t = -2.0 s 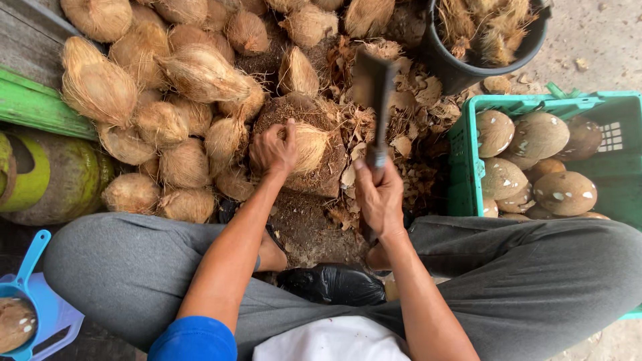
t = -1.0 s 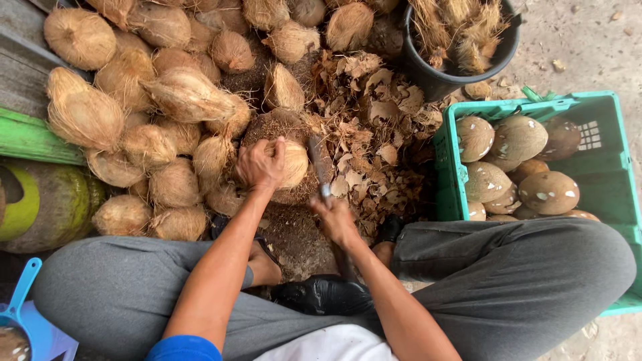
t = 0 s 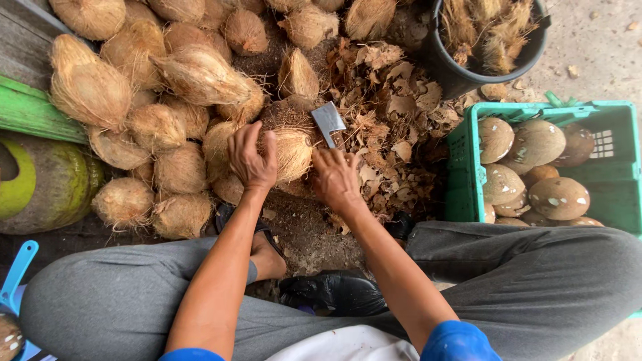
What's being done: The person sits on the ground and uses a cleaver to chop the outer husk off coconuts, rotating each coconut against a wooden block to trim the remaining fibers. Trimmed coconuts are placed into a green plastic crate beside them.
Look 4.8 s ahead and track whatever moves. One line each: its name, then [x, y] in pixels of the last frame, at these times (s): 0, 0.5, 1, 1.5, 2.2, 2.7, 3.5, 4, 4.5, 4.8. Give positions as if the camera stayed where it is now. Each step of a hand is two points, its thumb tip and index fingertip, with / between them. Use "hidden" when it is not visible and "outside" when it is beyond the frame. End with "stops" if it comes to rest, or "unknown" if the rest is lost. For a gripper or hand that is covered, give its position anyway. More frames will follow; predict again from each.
cleaver with wooden handle: [335, 150] [338, 157] [338, 157] [338, 157] [398, 109] [338, 185] [356, 164] [351, 172] [334, 182] [387, 140]
fibrous brown coconut: [284, 153] [281, 146] [277, 145] [285, 143] [296, 148] [286, 144] [292, 142] [300, 148] [294, 153] [303, 145]
thin strand of husk fiber: hidden [295, 210] [344, 257] hidden hidden hidden hidden hidden hidden hidden
left hand: [277, 135]/[266, 127] [298, 132]/[275, 115] [286, 121]/[260, 110] [268, 117]/[242, 124] [284, 127]/[275, 128] [273, 130]/[261, 126] [253, 121]/[272, 136] [275, 128]/[279, 129] [261, 124]/[259, 139] [275, 120]/[283, 133]
right hand: [319, 178]/[316, 152] [322, 231]/[326, 237] [382, 253]/[376, 252] [402, 133]/[409, 124] [378, 146]/[384, 136] [332, 193]/[336, 203] [345, 178]/[356, 195] [339, 179]/[349, 198] [322, 197]/[329, 211] [354, 157]/[358, 177]

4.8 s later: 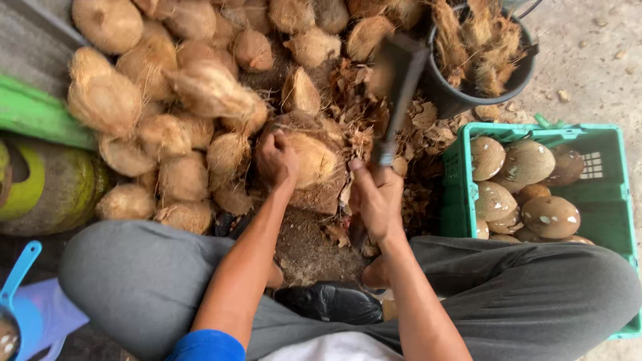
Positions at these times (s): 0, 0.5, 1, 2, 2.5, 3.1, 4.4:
cleaver with wooden handle: [384, 155] [334, 197] [360, 171] [343, 188] [340, 189] [333, 196] [334, 188]
right hand: [352, 170]/[355, 190] [326, 213]/[327, 225] [341, 184]/[348, 204] [341, 188]/[337, 196] [333, 205]/[340, 213] [325, 212]/[328, 217] [323, 198]/[327, 207]

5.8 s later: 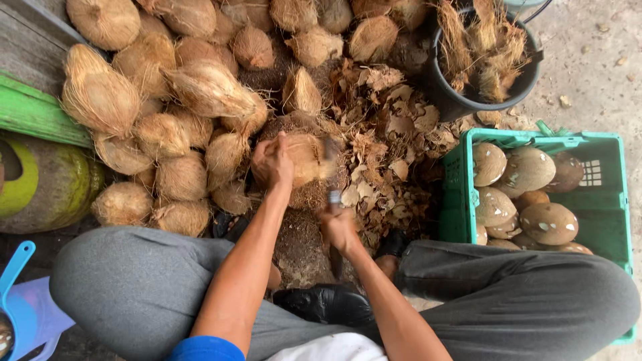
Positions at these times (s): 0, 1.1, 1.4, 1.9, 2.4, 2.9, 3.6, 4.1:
cleaver with wooden handle: [334, 198] [367, 172] [359, 167] [359, 167] [359, 167] [359, 167] [385, 140] [345, 181]
fibrous brown coconut: [298, 158] [284, 163] [280, 168] [276, 165] [273, 166] [274, 164] [290, 163] [291, 162]
chunk of coconut husk: hidden [320, 165] [314, 169] [306, 185] [450, 96] hidden hidden hidden
left hand: [282, 133]/[276, 145] [266, 136]/[270, 149] [267, 144]/[270, 148] [286, 147]/[245, 146] [286, 152]/[259, 140] [289, 151]/[256, 138] [290, 141]/[270, 143] [280, 133]/[279, 145]
right hand: [325, 204]/[328, 215] [361, 185]/[370, 184] [301, 175]/[319, 148] [293, 200]/[303, 190] [430, 95]/[450, 75] [382, 167]/[395, 161] [364, 167]/[367, 163] [337, 205]/[338, 207]

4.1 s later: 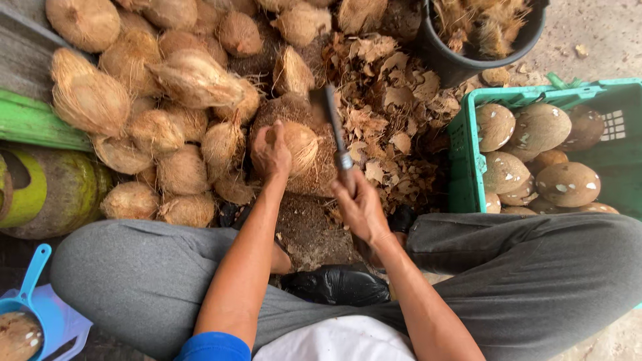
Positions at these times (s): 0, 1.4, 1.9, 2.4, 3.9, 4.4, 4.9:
cleaver with wooden handle: [344, 160] [327, 167] [332, 147] [334, 146] [364, 154] [351, 173] [333, 172]
fibrous brown coconut: [291, 148] [290, 145] [297, 134] [299, 135] [290, 147] stops
left hand: [277, 120]/[278, 132] [282, 113]/[280, 131] [292, 98]/[284, 119] [294, 97]/[284, 117] [277, 125]/[275, 135] [281, 123]/[280, 138] [281, 123]/[281, 134]
right hand: [338, 186]/[340, 188] [321, 184]/[327, 192] [327, 167]/[336, 178] [328, 166]/[338, 176] [339, 173]/[341, 191] [326, 176]/[333, 197] [320, 182]/[323, 195]

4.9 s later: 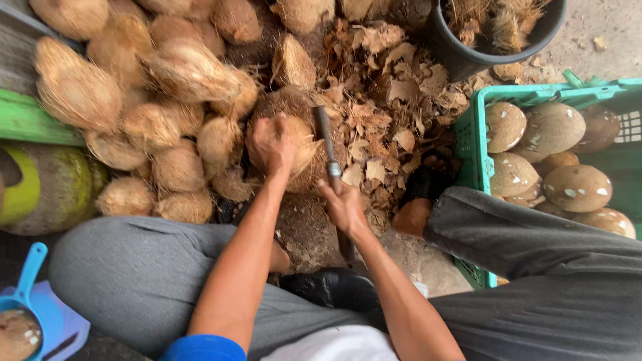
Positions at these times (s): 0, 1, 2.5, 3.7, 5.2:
cleaver with wooden handle: [334, 169] [328, 169] [329, 169] [339, 156] [328, 176]
left hand: [281, 116]/[281, 128] [290, 122]/[272, 128] [281, 114]/[277, 119] [270, 118]/[270, 123] [267, 114]/[259, 131]
right hand: [320, 179]/[323, 192] [315, 183]/[326, 196] [320, 183]/[328, 198] [324, 171]/[336, 189] [317, 190]/[319, 203]

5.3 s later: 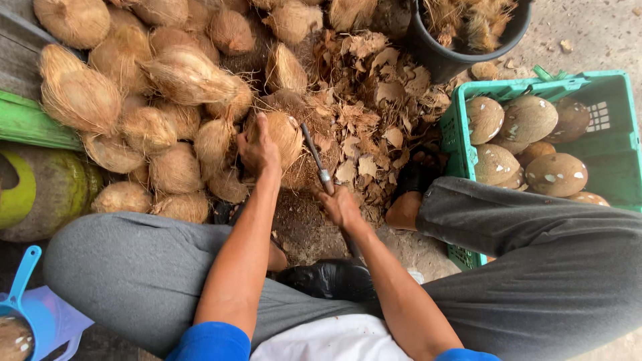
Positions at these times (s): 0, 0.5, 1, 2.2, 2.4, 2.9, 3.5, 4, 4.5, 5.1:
cleaver with wooden handle: [324, 175] [382, 132] [336, 157] [334, 164] [353, 154] [334, 165] [348, 156] [339, 164] [342, 160] [343, 156]
fibrous brown coconut: [275, 140] [272, 138] [286, 143] [293, 138] [293, 139] [296, 141] [295, 142] [295, 144] [289, 143] [284, 139]
left hand: [260, 120]/[254, 138] [288, 131]/[242, 131] [280, 110]/[274, 125] [274, 114]/[280, 123] [269, 115]/[278, 125] [274, 121]/[281, 127] [271, 121]/[280, 130] [277, 126]/[282, 131] [284, 116]/[271, 117] [271, 109]/[273, 118]
right hand: [318, 192]/[322, 205] [365, 145]/[372, 157] [328, 171]/[334, 176] [322, 172]/[329, 182] [332, 161]/[339, 181] [324, 167]/[333, 178] [329, 163]/[333, 177] [333, 174]/[331, 182] [332, 172]/[337, 171] [325, 159]/[332, 176]

